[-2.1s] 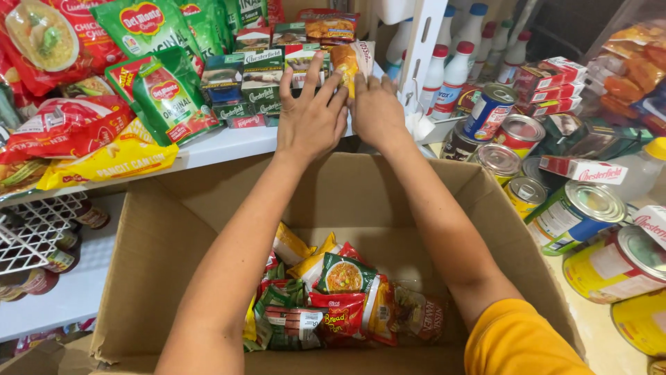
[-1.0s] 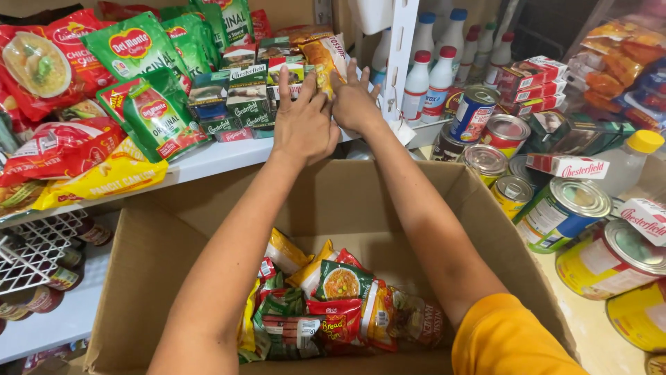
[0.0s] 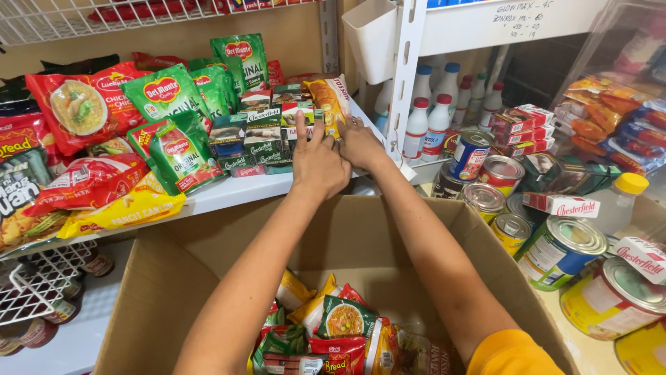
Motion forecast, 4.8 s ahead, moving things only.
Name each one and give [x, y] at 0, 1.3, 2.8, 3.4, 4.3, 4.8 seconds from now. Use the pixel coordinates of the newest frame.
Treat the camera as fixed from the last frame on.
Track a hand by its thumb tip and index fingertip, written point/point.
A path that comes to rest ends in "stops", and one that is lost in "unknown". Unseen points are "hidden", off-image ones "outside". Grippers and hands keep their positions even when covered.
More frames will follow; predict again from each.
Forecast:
yellow and white Crossini snack pack: [331, 102] [334, 137] hidden hidden hidden hidden
left hand: [343, 159]/[327, 143] [287, 249]/[283, 244] [240, 275]/[253, 236] [259, 253]/[262, 252] [270, 268]/[265, 264] [265, 272]/[265, 268]
right hand: [341, 142]/[340, 120] [332, 169]/[324, 156] [294, 277]/[288, 269] [288, 266]/[270, 286] [268, 301]/[275, 278] [289, 288]/[288, 272]

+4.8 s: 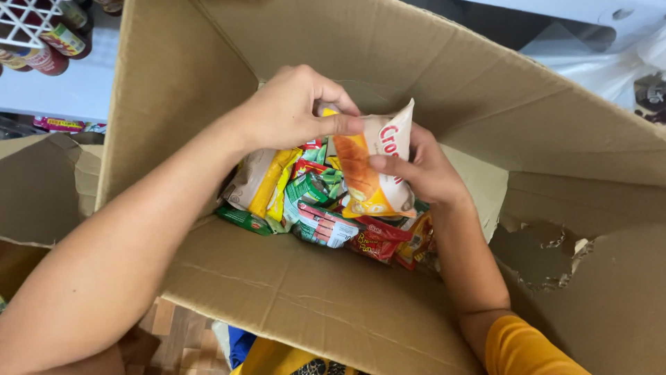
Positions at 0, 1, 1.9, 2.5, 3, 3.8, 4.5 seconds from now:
yellow and white Crossini snack pack: [375, 164] [361, 176] [394, 160] [371, 166] [377, 167] [386, 167] [377, 167]
left hand: [358, 128]/[354, 119] [383, 156]/[388, 121] [325, 150]/[338, 142] [302, 144]/[318, 144] [343, 159]/[334, 153] [370, 138]/[368, 133] [372, 129]/[368, 123]
right hand: [374, 161]/[374, 135] [364, 178]/[364, 148] [453, 171]/[432, 156] [433, 172]/[420, 151] [393, 198]/[387, 133] [389, 152]/[387, 135] [396, 141]/[396, 133]

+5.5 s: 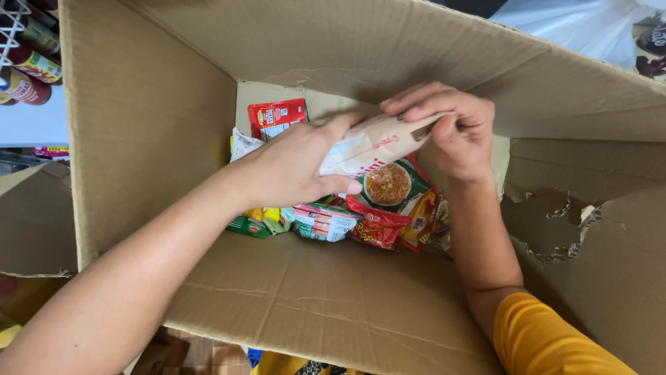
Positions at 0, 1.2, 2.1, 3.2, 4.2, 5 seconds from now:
yellow and white Crossini snack pack: [377, 144] [381, 126] [346, 153] [354, 146] [380, 142] [369, 135]
left hand: [353, 188]/[354, 115] [319, 130]/[337, 59] [331, 142]/[342, 105] [347, 182]/[350, 146] [371, 186]/[353, 86] [347, 175]/[350, 109]
right hand: [437, 131]/[406, 118] [427, 166]/[406, 79] [409, 150]/[367, 106] [390, 107]/[383, 106] [416, 120]/[391, 116] [401, 129]/[393, 64]

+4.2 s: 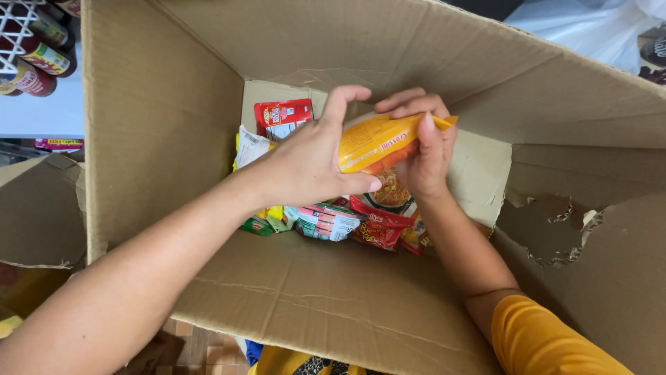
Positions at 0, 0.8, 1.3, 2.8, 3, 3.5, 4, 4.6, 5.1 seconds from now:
yellow and white Crossini snack pack: [387, 143] [378, 136] [365, 134] [350, 160] [346, 143] [422, 82] outside outside outside
left hand: [377, 186]/[361, 86] [353, 174]/[358, 109] [330, 142]/[322, 109] [321, 159]/[326, 96] [326, 148]/[337, 66] [367, 169]/[346, 112] outside outside outside
right hand: [424, 122]/[398, 117] [408, 130]/[402, 64] [393, 141]/[397, 79] [426, 149]/[394, 138] [379, 166]/[364, 118] [434, 135]/[441, 80] outside outside outside

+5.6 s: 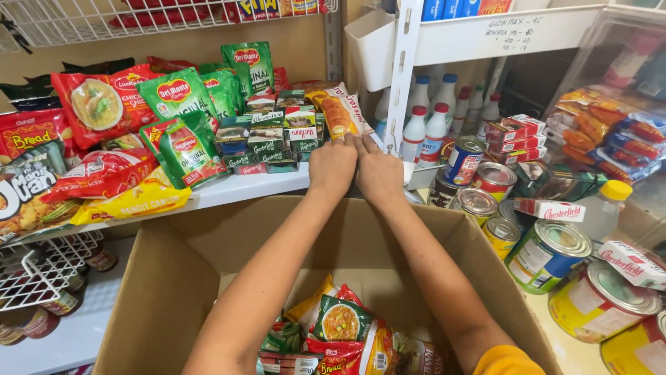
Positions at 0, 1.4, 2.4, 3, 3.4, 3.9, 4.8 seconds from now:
yellow and white Crossini snack pack: [311, 303] [311, 303] [311, 303] [311, 303] [311, 303] [302, 292] [277, 279]
left hand: [346, 151]/[346, 138] [344, 143]/[342, 140] [327, 192]/[325, 188] [268, 330]/[261, 323] [275, 329]/[266, 321] [267, 313]/[266, 307] [291, 289]/[277, 264]
right hand: [362, 160]/[356, 134] [361, 157]/[352, 131] [351, 174]/[344, 161] [323, 308]/[304, 290] [330, 274]/[340, 273] [323, 282]/[325, 278] [310, 264]/[301, 253]

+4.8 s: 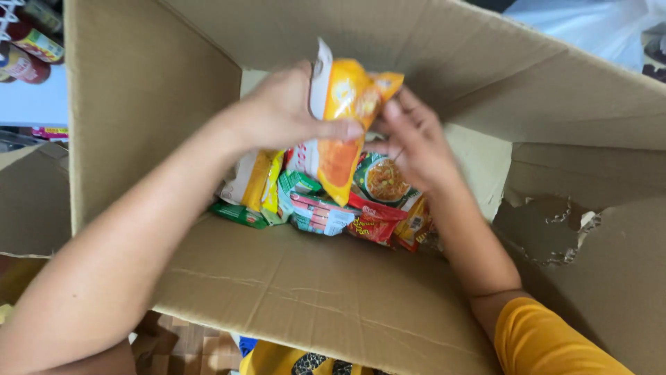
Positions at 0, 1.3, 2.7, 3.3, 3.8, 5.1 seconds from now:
yellow and white Crossini snack pack: [341, 123] [363, 184] [344, 159] [342, 154] [347, 113] [347, 145]
left hand: [353, 138]/[331, 87] [348, 153]/[328, 147] [355, 105]/[343, 100] [344, 148]/[347, 98] [311, 126]/[320, 84] [342, 95]/[337, 89]
right hand: [391, 105]/[373, 80] [383, 121]/[380, 145] [334, 176]/[342, 120] [333, 182]/[351, 146] [369, 146]/[370, 95] [367, 136]/[370, 96]

